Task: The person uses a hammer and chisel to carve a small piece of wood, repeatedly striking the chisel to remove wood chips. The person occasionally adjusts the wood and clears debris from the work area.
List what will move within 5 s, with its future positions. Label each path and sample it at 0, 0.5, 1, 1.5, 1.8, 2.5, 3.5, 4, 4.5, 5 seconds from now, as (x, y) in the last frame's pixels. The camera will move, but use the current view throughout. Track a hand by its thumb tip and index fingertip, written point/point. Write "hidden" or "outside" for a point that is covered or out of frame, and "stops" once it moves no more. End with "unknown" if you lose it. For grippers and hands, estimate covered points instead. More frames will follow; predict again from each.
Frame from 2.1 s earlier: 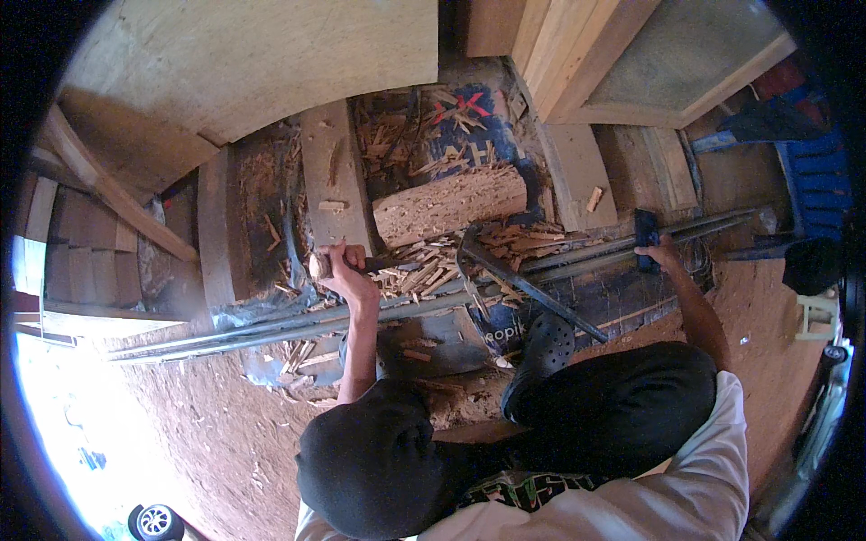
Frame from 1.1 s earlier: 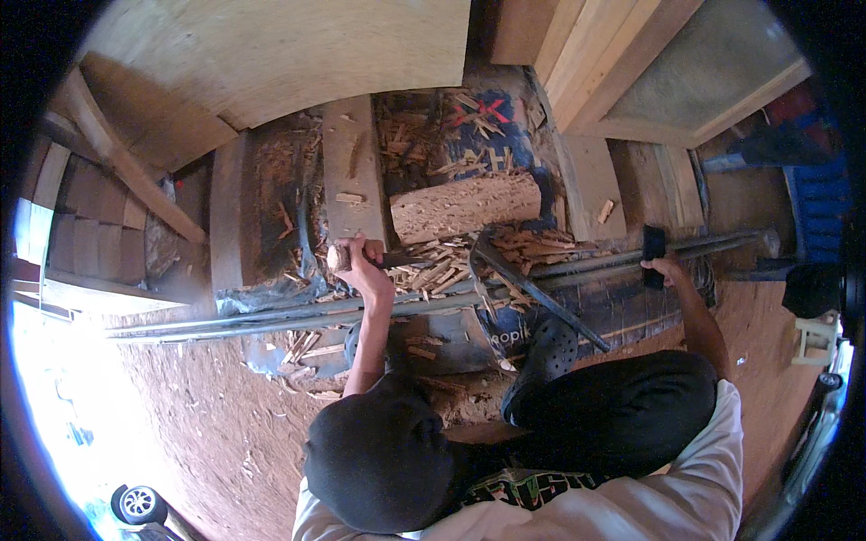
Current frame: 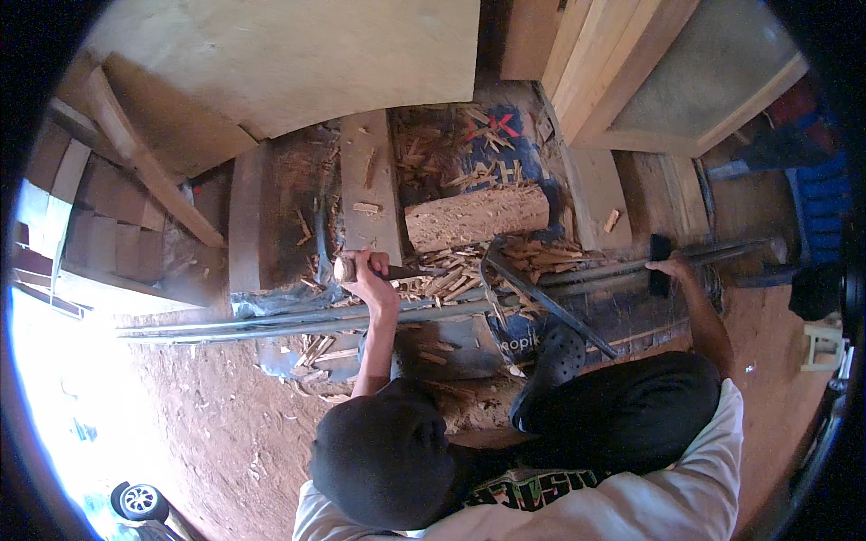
wooden-handled chisel: (375, 272) (323, 209) (128, 204) (79, 205) (104, 228) hidden hidden hidden hidden (160, 255)
left hand: (367, 248)/(360, 260) (336, 173)/(326, 193) (82, 235)/(97, 230) (102, 220)/(87, 240) (146, 207)/(132, 213) (205, 245)/(206, 243) (202, 260)/(207, 257) (197, 262)/(202, 260) (191, 261)/(195, 262) (141, 282)/(138, 275)
right hand: (649, 267)/(669, 258) (646, 208)/(634, 194) (365, 378)/(363, 399) (363, 393)/(358, 427) (385, 399)/(378, 421) (401, 390)/(395, 399) (424, 408)/(420, 415) (425, 411)/(422, 412) (417, 411)/(418, 408) (437, 300)/(435, 295)

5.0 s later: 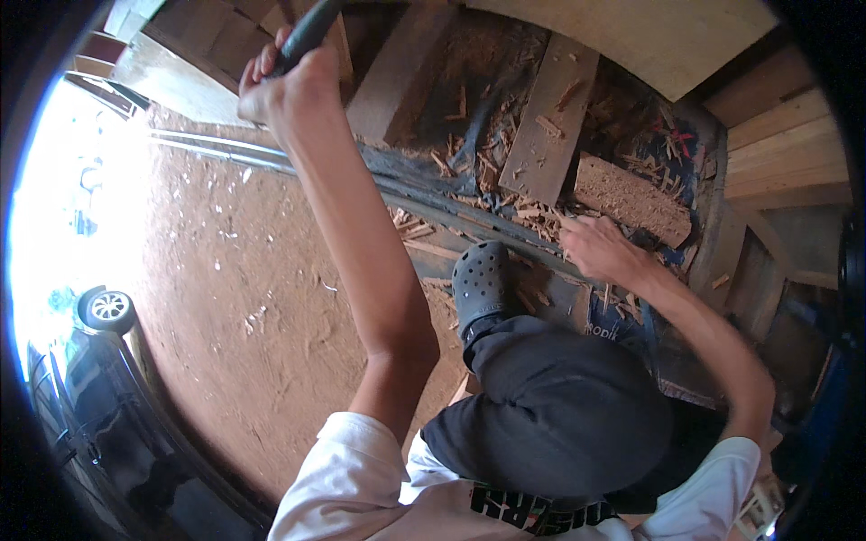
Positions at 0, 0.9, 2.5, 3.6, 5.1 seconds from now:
wooden-handled chisel: (303, 38) hidden (667, 76) (610, 195) (653, 159)
right hand: (575, 253)/(574, 247) (678, 86)/(578, 71) (635, 290)/(626, 281) (658, 323)/(664, 308) (628, 312)/(641, 304)

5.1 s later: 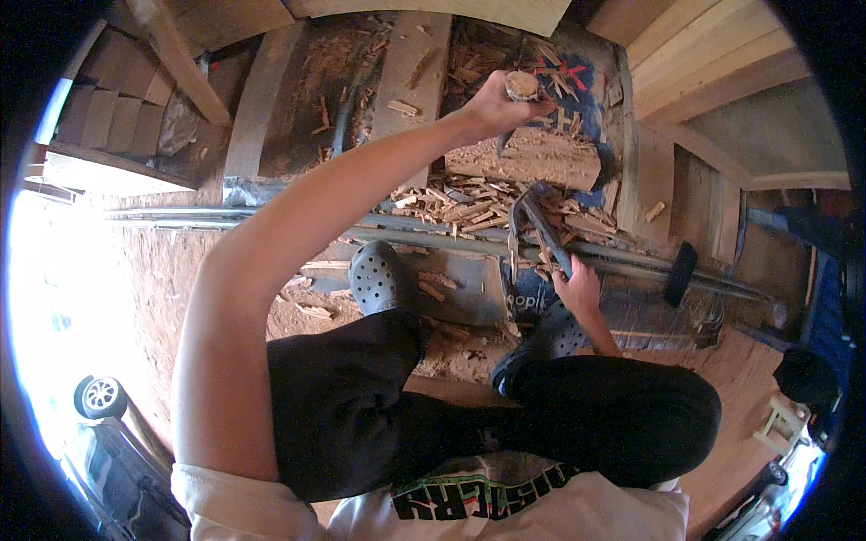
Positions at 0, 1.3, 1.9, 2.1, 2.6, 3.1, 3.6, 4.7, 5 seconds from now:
wooden-handled chisel: (516, 103) (521, 89) (505, 95) (513, 94) (520, 96) (537, 123) (553, 138) (550, 110) (550, 122)
claw hammer: (559, 253) (556, 254) (559, 257) (559, 256) (561, 257) (559, 257) (591, 253) (539, 246) (657, 230)
left hand: (553, 111)/(548, 111) (549, 101)/(542, 96) (535, 93)/(525, 90) (543, 102)/(527, 96) (551, 104)/(542, 103) (560, 146)/(554, 136) (563, 165)/(558, 148) (563, 132)/(554, 126) (562, 144)/(553, 137)
right hand: (557, 271)/(571, 259) (565, 263)/(574, 268) (557, 268)/(567, 265) (554, 267)/(566, 262) (557, 263)/(567, 268) (555, 266)/(566, 269) (623, 260)/(619, 264) (608, 235)/(609, 242) (664, 225)/(655, 230)

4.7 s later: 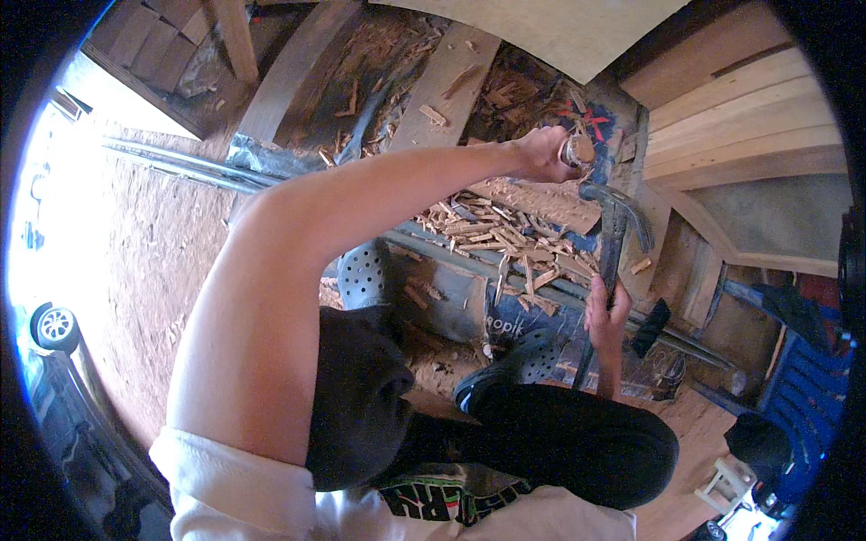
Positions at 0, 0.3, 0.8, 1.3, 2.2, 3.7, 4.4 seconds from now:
wooden-handled chisel: (571, 153) (569, 164) (569, 167) (575, 169) (585, 162) (548, 131) (556, 133)
claw hammer: (608, 270) (673, 272) (602, 265) (691, 296) (620, 266) (732, 238) (670, 198)
left hand: (578, 176)/(570, 168) (575, 187)/(567, 178) (571, 194)/(569, 181) (575, 189)/(571, 177) (583, 189)/(585, 177) (565, 147)/(554, 138) (566, 149)/(548, 137)
right hand: (597, 279)/(596, 286) (652, 279)/(643, 282) (596, 273)/(589, 291) (705, 300)/(675, 290) (615, 278)/(608, 287) (727, 245)/(707, 250) (671, 203)/(650, 228)

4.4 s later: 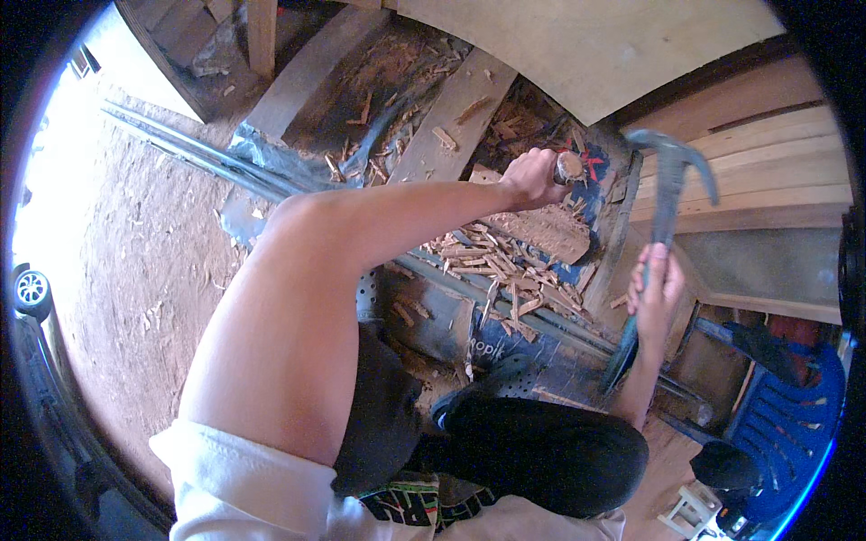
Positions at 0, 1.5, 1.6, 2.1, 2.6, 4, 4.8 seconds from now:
wooden-handled chisel: (559, 172) (558, 168) (558, 169) (554, 168) (551, 163) (523, 147) (537, 157)
claw hammer: (659, 243) (643, 234) (659, 235) (647, 228) (621, 238) (557, 284) (570, 284)
left hand: (566, 187)/(551, 174) (570, 185)/(546, 168) (570, 187)/(546, 168) (570, 188)/(545, 164) (565, 185)/(543, 160) (552, 159)/(534, 134) (552, 176)/(544, 155)
right hand: (660, 248)/(638, 269) (649, 223)/(644, 250) (664, 226)/(655, 255) (648, 213)/(642, 242) (624, 230)/(613, 260) (552, 275)/(553, 278) (571, 270)/(561, 287)

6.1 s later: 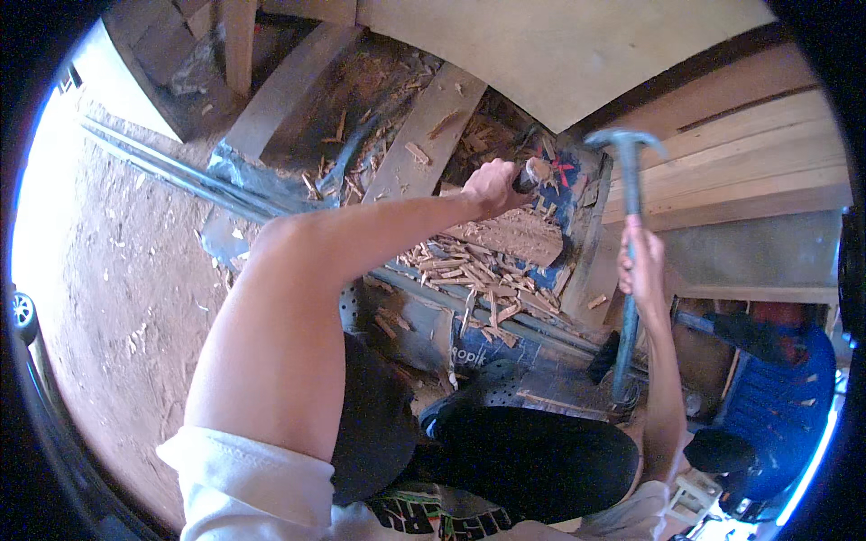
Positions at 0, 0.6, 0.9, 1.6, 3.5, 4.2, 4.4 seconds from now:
wooden-handled chisel: (522, 181) (521, 180) (522, 179) (527, 172) (472, 154) (474, 167) (472, 166)
claw hammer: (633, 233) (649, 227) (606, 236) (548, 292) (527, 305) (526, 298) (528, 296)
left hand: (530, 201)/(514, 187) (528, 197)/(506, 184) (531, 196)/(511, 183) (538, 184)/(518, 179) (491, 153)/(477, 156) (498, 167)/(485, 166) (495, 166)/(483, 167)
right hand: (636, 219)/(629, 246) (653, 217)/(640, 245) (603, 218)/(604, 248) (542, 288)/(543, 302) (520, 296)/(518, 306) stops

